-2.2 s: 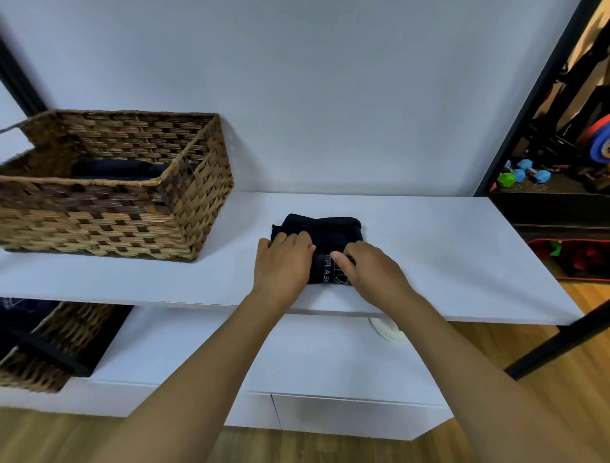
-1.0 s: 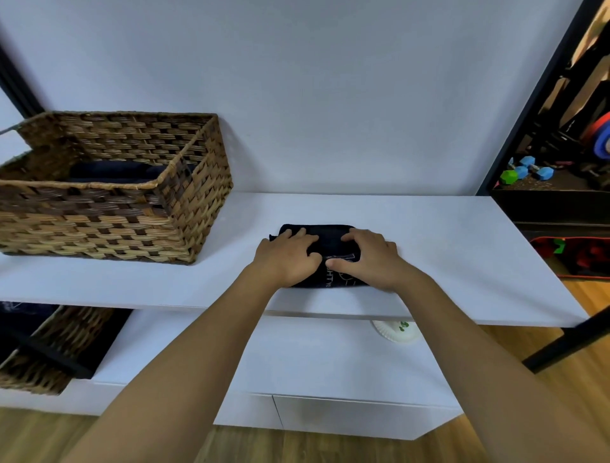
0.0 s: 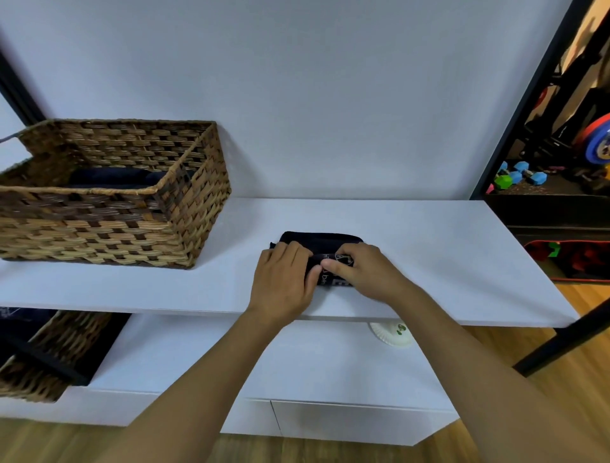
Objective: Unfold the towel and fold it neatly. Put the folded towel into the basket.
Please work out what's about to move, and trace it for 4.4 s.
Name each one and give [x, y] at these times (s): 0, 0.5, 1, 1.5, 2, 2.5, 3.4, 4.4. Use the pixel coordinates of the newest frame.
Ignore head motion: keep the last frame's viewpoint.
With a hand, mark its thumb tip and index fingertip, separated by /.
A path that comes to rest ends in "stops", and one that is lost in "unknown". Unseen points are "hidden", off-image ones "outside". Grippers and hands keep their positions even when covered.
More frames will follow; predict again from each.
navy towel with white logo: [321, 259] [326, 257] [319, 251] [326, 242] [317, 253] [308, 222] [45, 117] [120, 167]
left hand: [313, 264]/[305, 265] [311, 230]/[302, 248] [311, 225]/[302, 243] [319, 213]/[306, 229] [320, 257]/[302, 255] [315, 216]/[309, 224] [56, 141]/[54, 109] [111, 184]/[117, 162]
right hand: [322, 258]/[335, 267] [335, 240]/[350, 258] [327, 239]/[343, 246] [340, 216]/[352, 233] [340, 238]/[346, 238] [312, 221]/[305, 209] [92, 118]/[78, 115] [143, 181]/[157, 165]

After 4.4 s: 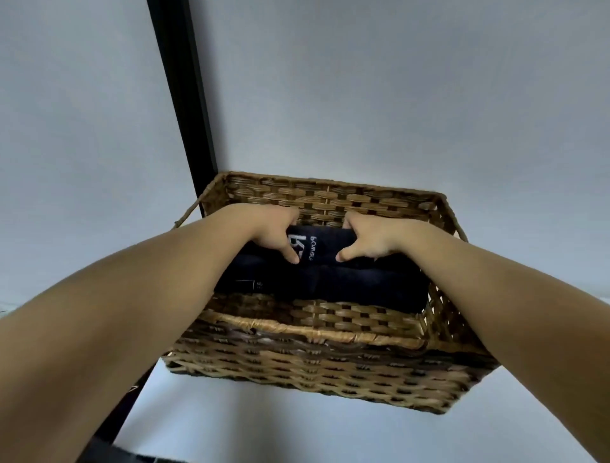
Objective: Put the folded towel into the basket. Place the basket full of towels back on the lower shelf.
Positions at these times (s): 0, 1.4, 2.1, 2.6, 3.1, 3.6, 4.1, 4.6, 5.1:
navy towel with white logo: [319, 245] [319, 251] [419, 341] outside outside outside outside outside [404, 451]
woven wicker basket of rolled towels: [322, 296] [330, 303] outside outside hidden hidden outside outside outside
left hand: [297, 262]/[294, 229] [223, 205]/[214, 187] [252, 365]/[265, 302] outside outside outside outside outside [317, 455]/[322, 436]
right hand: [337, 261]/[345, 238] [424, 238]/[429, 203] outside outside outside unknown

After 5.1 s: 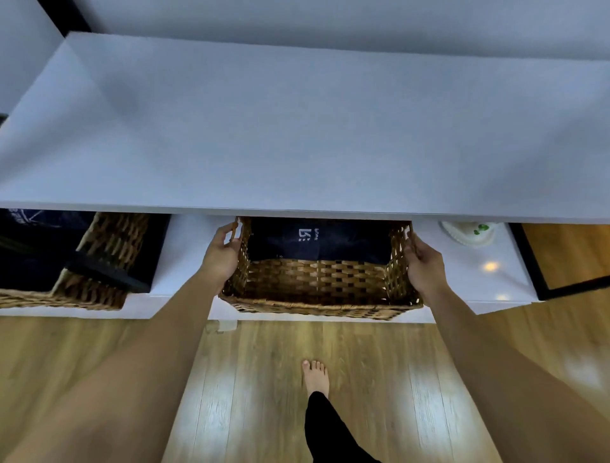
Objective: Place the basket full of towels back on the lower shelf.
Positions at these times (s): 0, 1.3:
navy towel with white logo: [317, 234] [322, 211]
woven wicker basket of rolled towels: [322, 263] [323, 240]
left hand: [232, 238]/[238, 226] [238, 264]/[237, 254]
right hand: [410, 246]/[408, 233] [404, 267]/[403, 263]

